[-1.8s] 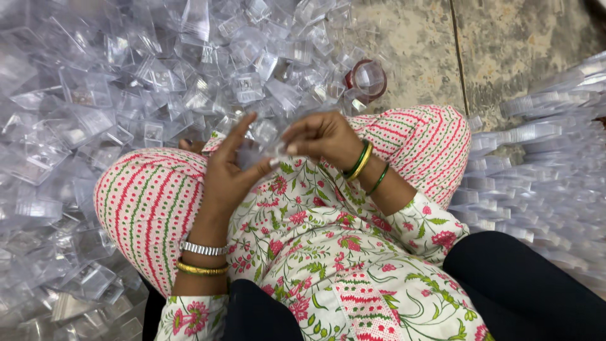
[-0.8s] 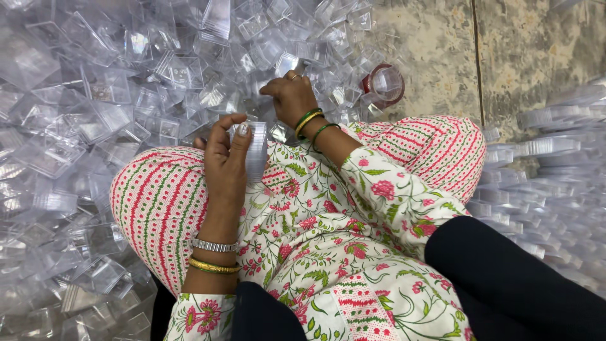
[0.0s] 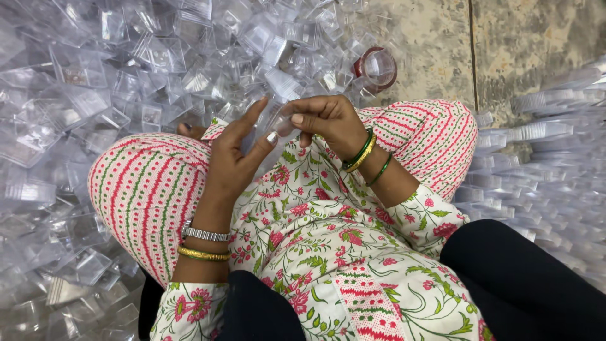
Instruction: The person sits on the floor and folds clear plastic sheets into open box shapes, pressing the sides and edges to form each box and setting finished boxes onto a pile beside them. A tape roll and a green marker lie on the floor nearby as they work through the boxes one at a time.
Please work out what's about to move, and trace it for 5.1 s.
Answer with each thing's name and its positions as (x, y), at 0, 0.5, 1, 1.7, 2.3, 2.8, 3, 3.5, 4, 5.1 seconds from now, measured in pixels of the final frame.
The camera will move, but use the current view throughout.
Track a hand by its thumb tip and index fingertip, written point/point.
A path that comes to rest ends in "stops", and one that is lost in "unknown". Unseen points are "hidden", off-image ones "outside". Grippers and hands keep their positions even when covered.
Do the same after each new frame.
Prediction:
tall stack of clear plastic boxes: (268, 137) (265, 145) (245, 135) (252, 147) (272, 144) (275, 145) (274, 144) (273, 145) (277, 143) (259, 140)
left hand: (273, 139)/(263, 101) (265, 139)/(264, 106) (242, 127)/(228, 95) (254, 125)/(244, 108) (279, 143)/(272, 108) (276, 138)/(271, 109) (276, 140)/(272, 110) (276, 138)/(265, 115) (277, 139)/(277, 107) (247, 120)/(248, 92)
right hand: (296, 120)/(285, 111) (324, 89)/(311, 88) (314, 90)/(309, 94) (285, 92)/(288, 83) (297, 122)/(287, 115) (299, 116)/(289, 115) (298, 119)/(288, 117) (300, 114)/(289, 115) (301, 118)/(288, 119) (302, 73)/(302, 53)

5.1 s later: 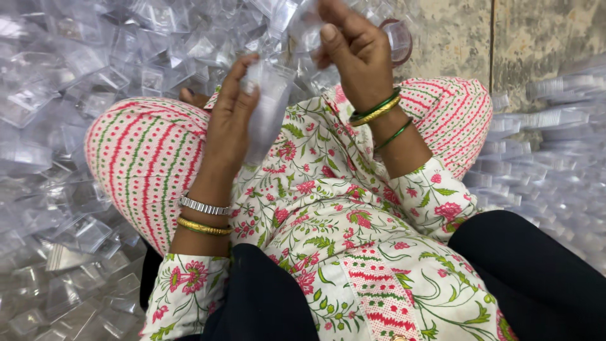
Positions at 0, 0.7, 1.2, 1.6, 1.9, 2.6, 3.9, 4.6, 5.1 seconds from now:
tall stack of clear plastic boxes: (266, 112) (263, 113) (286, 128) (305, 140) (324, 134) (339, 112) (355, 81) outside (281, 136)
left hand: (254, 88)/(256, 58) (214, 81)/(244, 54) (230, 95)/(290, 90) (286, 126)/(294, 79) (319, 127)/(299, 97) (312, 129)/(316, 143) (330, 163)/(326, 130) (274, 124)/(291, 128) (251, 106)/(274, 96)
right hand: (316, 38)/(316, 16) (268, 180)/(280, 72) (289, 195)/(333, 74) (341, 169)/(356, 52) (348, 148)/(317, 77) (361, 125)/(345, 69) (365, 98)/(370, 43) outside (325, 52)/(329, 46)

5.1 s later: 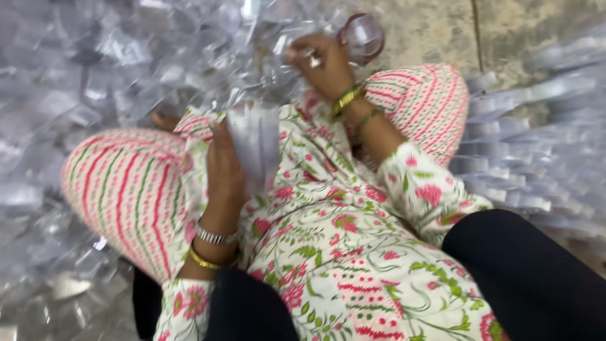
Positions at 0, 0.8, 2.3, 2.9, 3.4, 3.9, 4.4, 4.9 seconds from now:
tall stack of clear plastic boxes: (254, 147) (259, 147) (254, 141) (240, 128) (250, 140) (239, 125) (237, 130) (254, 140)
left hand: (216, 123)/(244, 109) (202, 119)/(252, 95) (209, 121)/(205, 100) (270, 148)/(238, 115) (272, 153)/(227, 96) (261, 142)/(218, 93) (209, 120)/(209, 90) (217, 132)/(230, 97)
right hand: (292, 58)/(296, 50) (290, 55)/(291, 56) (282, 186)/(256, 110) (287, 127)/(269, 90) (276, 142)/(271, 132) (372, 12)/(373, 14) (306, 68)/(310, 64) (266, 120)/(252, 113)

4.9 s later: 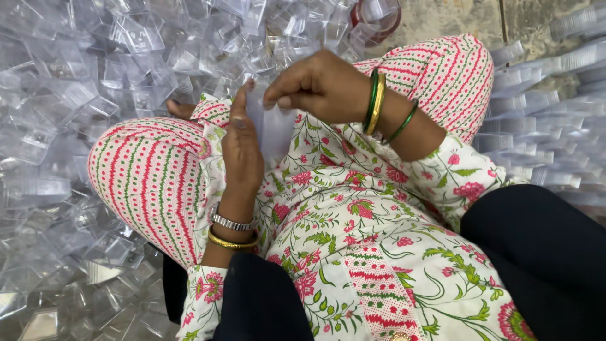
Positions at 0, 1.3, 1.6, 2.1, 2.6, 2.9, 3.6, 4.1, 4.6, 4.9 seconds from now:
tall stack of clear plastic boxes: (272, 125) (320, 105) (351, 108) hidden hidden hidden hidden hidden hidden hidden
left hand: (235, 117)/(245, 82) (261, 128)/(294, 81) (294, 136)/(317, 92) (219, 172)/(231, 152) (177, 190)/(189, 171) (185, 182)/(192, 164) (204, 179)/(205, 159) (214, 172)/(212, 153) (174, 192)/(162, 182) (187, 167)/(178, 153)
right hand: (283, 103)/(269, 97) (329, 148)/(354, 42) (352, 153)/(398, 45) (457, 180)/(449, 159) (429, 147)/(437, 142) (465, 122)/(471, 116) (435, 115)/(454, 87) (436, 155)/(454, 128) (475, 123)/(489, 100) (421, 144)/(430, 130)

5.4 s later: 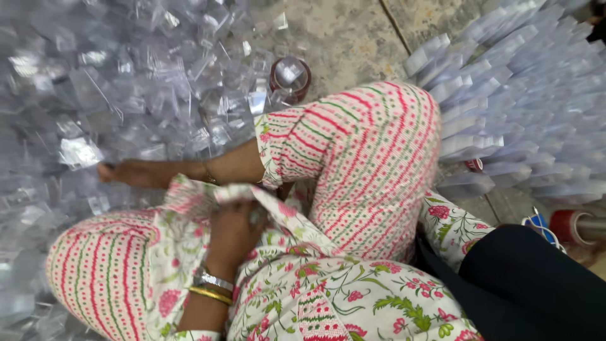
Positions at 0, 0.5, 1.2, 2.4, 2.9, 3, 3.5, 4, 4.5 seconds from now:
left hand: (266, 215)/(254, 202) (287, 234)/(276, 205) (359, 187)/(354, 168) (285, 248)/(270, 257) (227, 223)/(227, 202) (224, 215)/(224, 196) (226, 228)/(224, 204) (227, 207)/(229, 197) (232, 208)/(232, 198)

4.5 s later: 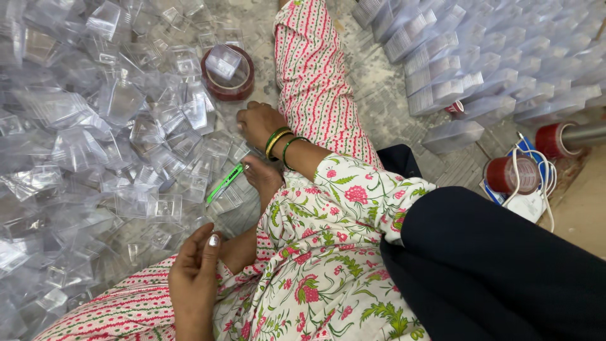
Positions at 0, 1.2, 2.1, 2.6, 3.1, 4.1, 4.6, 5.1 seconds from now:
small stack of clear plastic boxes: hidden (186, 237) (206, 232) (229, 225) (199, 242) (219, 241) (217, 241) (207, 243)
left hand: (214, 240)/(211, 227) (186, 230)/(178, 213) (164, 229)/(193, 201) (211, 215)/(195, 192) (173, 223)/(187, 229) (194, 214)/(216, 215) (192, 213)/(214, 211) (183, 220)/(201, 216)
right hand: (241, 128)/(241, 124) (246, 141)/(250, 131) (233, 144)/(227, 133) (216, 201)/(214, 199) (238, 142)/(219, 131) (230, 190)/(220, 188) (234, 188)/(226, 181) (237, 59)/(232, 48)

